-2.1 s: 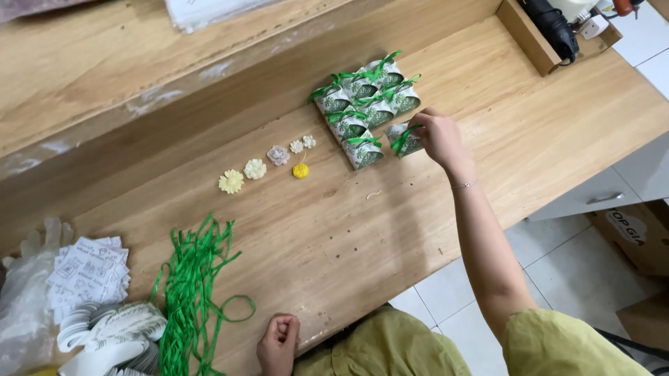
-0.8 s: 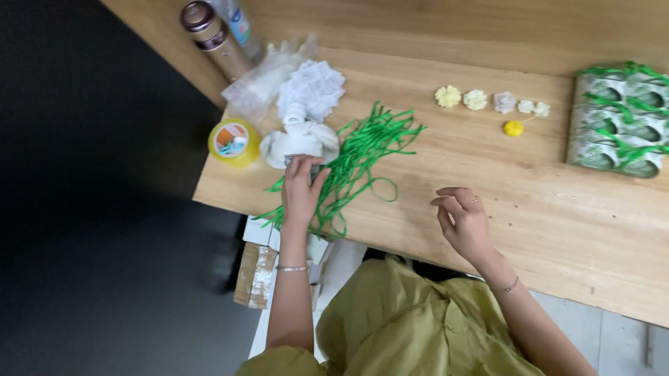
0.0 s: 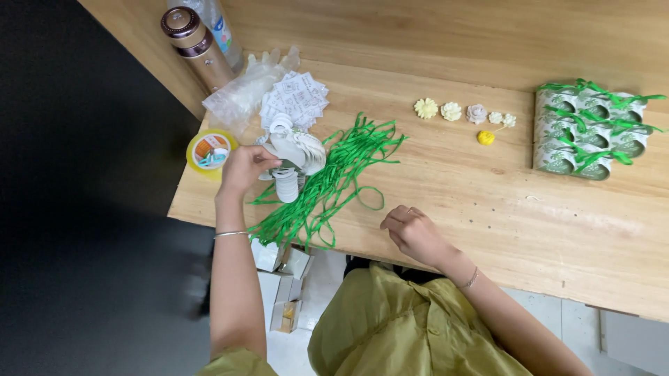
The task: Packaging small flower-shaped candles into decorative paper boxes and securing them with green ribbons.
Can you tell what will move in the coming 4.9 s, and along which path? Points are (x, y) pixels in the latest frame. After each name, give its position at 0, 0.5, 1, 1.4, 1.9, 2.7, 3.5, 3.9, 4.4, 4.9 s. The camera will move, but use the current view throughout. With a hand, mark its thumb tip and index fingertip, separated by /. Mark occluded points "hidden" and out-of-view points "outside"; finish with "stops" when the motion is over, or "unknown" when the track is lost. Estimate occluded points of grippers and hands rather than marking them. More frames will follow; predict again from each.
foldable green and white paper box: (295, 153) (302, 128) (444, 206) (427, 219) (432, 194) stops
small printed translucent bag: hidden hidden hidden hidden hidden (290, 102) (400, 189) (428, 218) (436, 226) (448, 223)
left hand: (272, 158)/(265, 155) (299, 114)/(296, 113) (452, 254)/(452, 237) (439, 262)/(436, 234) (393, 164)/(392, 156) (305, 105)/(301, 103) (388, 168)/(394, 170) (427, 213)/(428, 195) (447, 199)/(442, 187) (448, 194)/(445, 195)
right hand: (392, 232)/(385, 230) (408, 200)/(403, 173) (454, 207)/(451, 205) (441, 222)/(448, 221) (470, 220)/(489, 207) (424, 210)/(420, 205) (406, 190)/(418, 158) (452, 196)/(445, 190) (460, 198)/(473, 188) (436, 224)/(456, 200)

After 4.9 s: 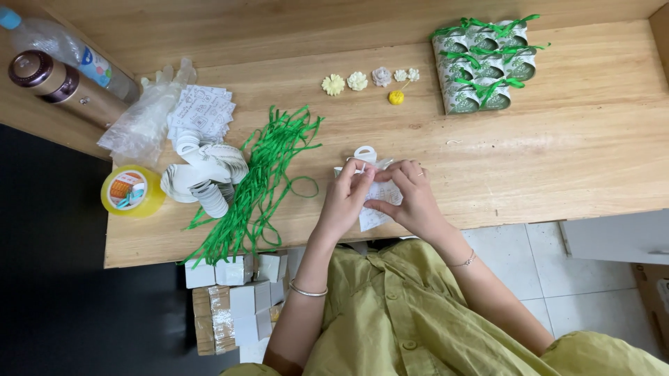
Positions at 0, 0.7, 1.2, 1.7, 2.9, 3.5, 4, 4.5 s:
small printed translucent bag: (378, 201) (377, 192) (378, 191) (377, 187) (353, 198) (363, 204) stops
yellow flower candle: (396, 97) (396, 97) (396, 97) (396, 97) (399, 95) (398, 139) (403, 138) (402, 130)
left hand: (370, 173)/(369, 173) (376, 171)/(383, 167) (377, 172)/(382, 167) (391, 224)/(383, 146) (367, 215)/(351, 169) (375, 221)/(359, 172) stops
right hand: (368, 205)/(377, 177) (374, 191)/(382, 169) (374, 197)/(380, 188) (382, 219)/(373, 208) (390, 101)/(404, 90) (398, 152)/(395, 130) (415, 150)/(409, 121) (420, 135)/(412, 117)

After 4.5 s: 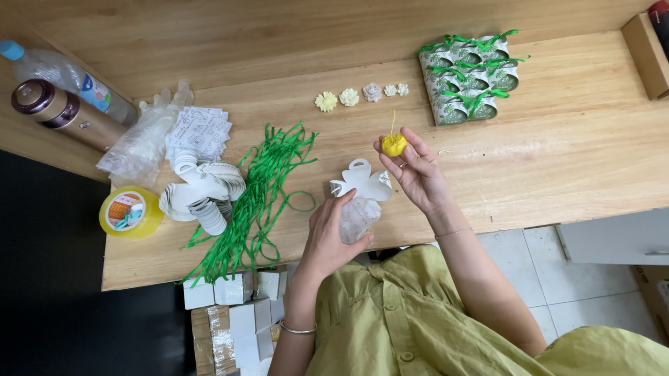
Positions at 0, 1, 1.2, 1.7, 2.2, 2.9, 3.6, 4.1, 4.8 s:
small printed translucent bag: (358, 219) (358, 220) (350, 209) (347, 196) (351, 195) (361, 205) (348, 182) (361, 191) (369, 190)
yellow flower candle: (393, 144) (382, 158) (374, 165) (358, 188) (353, 191) (340, 200) (338, 190) (362, 198) (370, 205)
left hand: (372, 238)/(353, 189) (369, 240)/(352, 191) (364, 228)/(337, 175) (356, 217)/(327, 160) (365, 218)/(319, 159) (354, 205)/(353, 188) (328, 190)/(327, 180) (365, 206)/(334, 153) (380, 216)/(371, 172)
right hand: (410, 149)/(402, 132) (377, 169)/(389, 149) (367, 179)/(375, 155) (362, 199)/(360, 185) (361, 203)/(354, 182) (359, 212)/(345, 192) (384, 174)/(386, 153) (385, 170)/(383, 170) (394, 164)/(393, 164)

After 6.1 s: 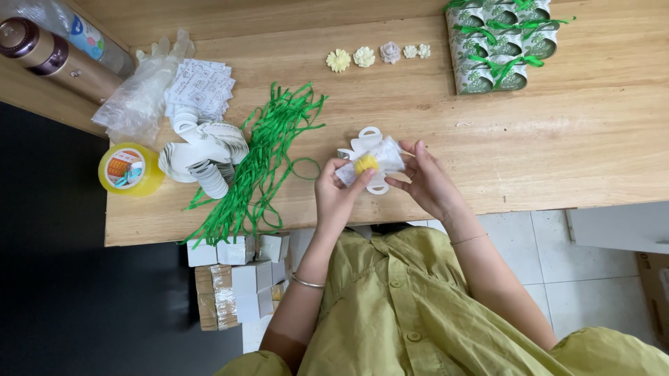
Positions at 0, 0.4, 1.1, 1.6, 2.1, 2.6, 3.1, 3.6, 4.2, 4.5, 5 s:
foldable green and white paper box: (371, 157) (371, 157) (369, 149) (373, 147) (375, 151) (372, 158) (377, 167) (378, 168) (369, 178) (362, 179) (350, 176)
small printed translucent bag: (371, 162) (388, 159) (373, 159) (374, 163) hidden hidden hidden hidden hidden hidden hidden
yellow flower candle: (366, 164) (386, 162) (375, 164) (376, 170) hidden hidden hidden hidden hidden hidden hidden
left hand: (370, 171)/(357, 165) (365, 171)/(351, 167) (376, 176)/(361, 137) (375, 172)/(361, 142) (364, 162)/(362, 146) (353, 173)/(344, 143) (371, 176)/(363, 151) (369, 169)/(362, 151) (359, 168)/(358, 166) (360, 170)/(359, 166) (354, 179)/(345, 166)
right hand: (410, 153)/(396, 147) (397, 153)/(395, 153) (379, 159)/(386, 159) (381, 215)/(381, 184) (381, 165)/(378, 159) (379, 163)/(375, 151) (375, 165)/(375, 152) (379, 171)/(377, 161) (386, 175)/(387, 153) (375, 177)/(374, 159) (364, 170)/(364, 167)

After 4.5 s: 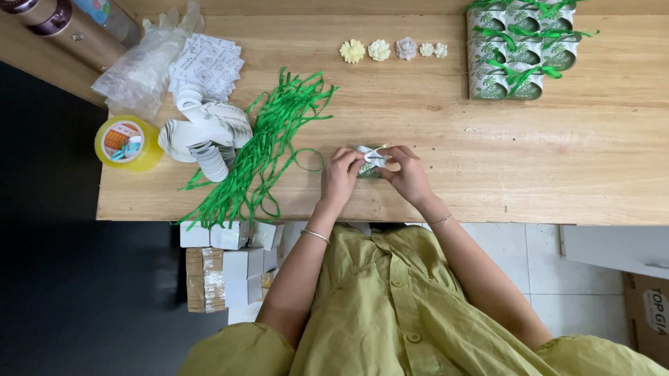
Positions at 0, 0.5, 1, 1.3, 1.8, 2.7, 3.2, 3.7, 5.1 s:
foldable green and white paper box: (370, 162) (364, 162) (363, 162) (365, 162) (370, 159) (377, 165) (376, 162) (373, 163) (384, 159)
green ribbon: hidden hidden hidden (291, 127) (321, 150) (370, 194) (368, 195) (376, 170) (379, 147)
left hand: (363, 161)/(362, 157) (356, 171)/(347, 157) (296, 122)/(285, 118) (292, 120)/(288, 122) (337, 133)/(340, 133) (371, 155)/(375, 147) (373, 157)/(372, 153) (362, 150)/(358, 150) (377, 119)/(377, 113)
right hand: (377, 170)/(378, 152) (366, 162)/(367, 159) (366, 164)/(366, 162) (367, 162)/(368, 160) (367, 148)/(367, 138) (383, 163)/(381, 159) (378, 167)/(377, 163) (377, 169)/(379, 157) (403, 136)/(394, 137)

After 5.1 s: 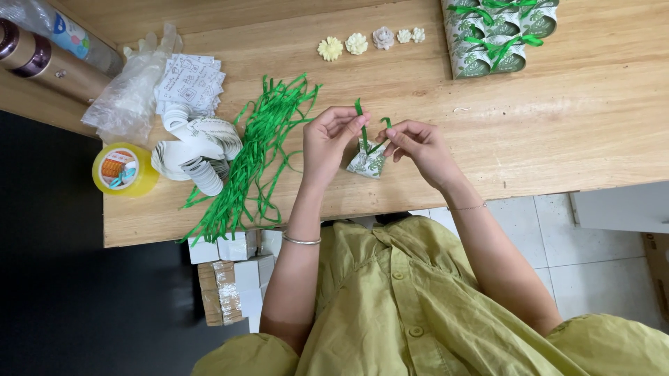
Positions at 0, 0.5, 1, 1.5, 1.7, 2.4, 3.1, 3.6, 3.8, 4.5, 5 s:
green ribbon: (368, 146) (374, 132) (378, 135) (379, 137) (381, 138) (377, 148) (368, 152) (374, 155) (374, 153) (375, 141) (377, 138)
left hand: (362, 119)/(362, 113) (385, 124)/(379, 119) (388, 130)/(378, 125) (375, 129)/(373, 132) (380, 132)/(381, 134) (302, 154)/(296, 158) (339, 153)/(328, 134) (359, 156)/(366, 151) (356, 154)/(356, 151) (365, 142)/(370, 137) (381, 147)/(371, 131)
right hand: (391, 132)/(382, 134) (386, 134)/(383, 133) (390, 136)/(386, 124) (397, 135)/(401, 114) (389, 142)/(392, 130) (460, 133)/(466, 138) (409, 155)/(415, 133) (382, 157)/(389, 154) (391, 153)/(402, 157) (387, 138)/(381, 137) (383, 145)/(382, 134)

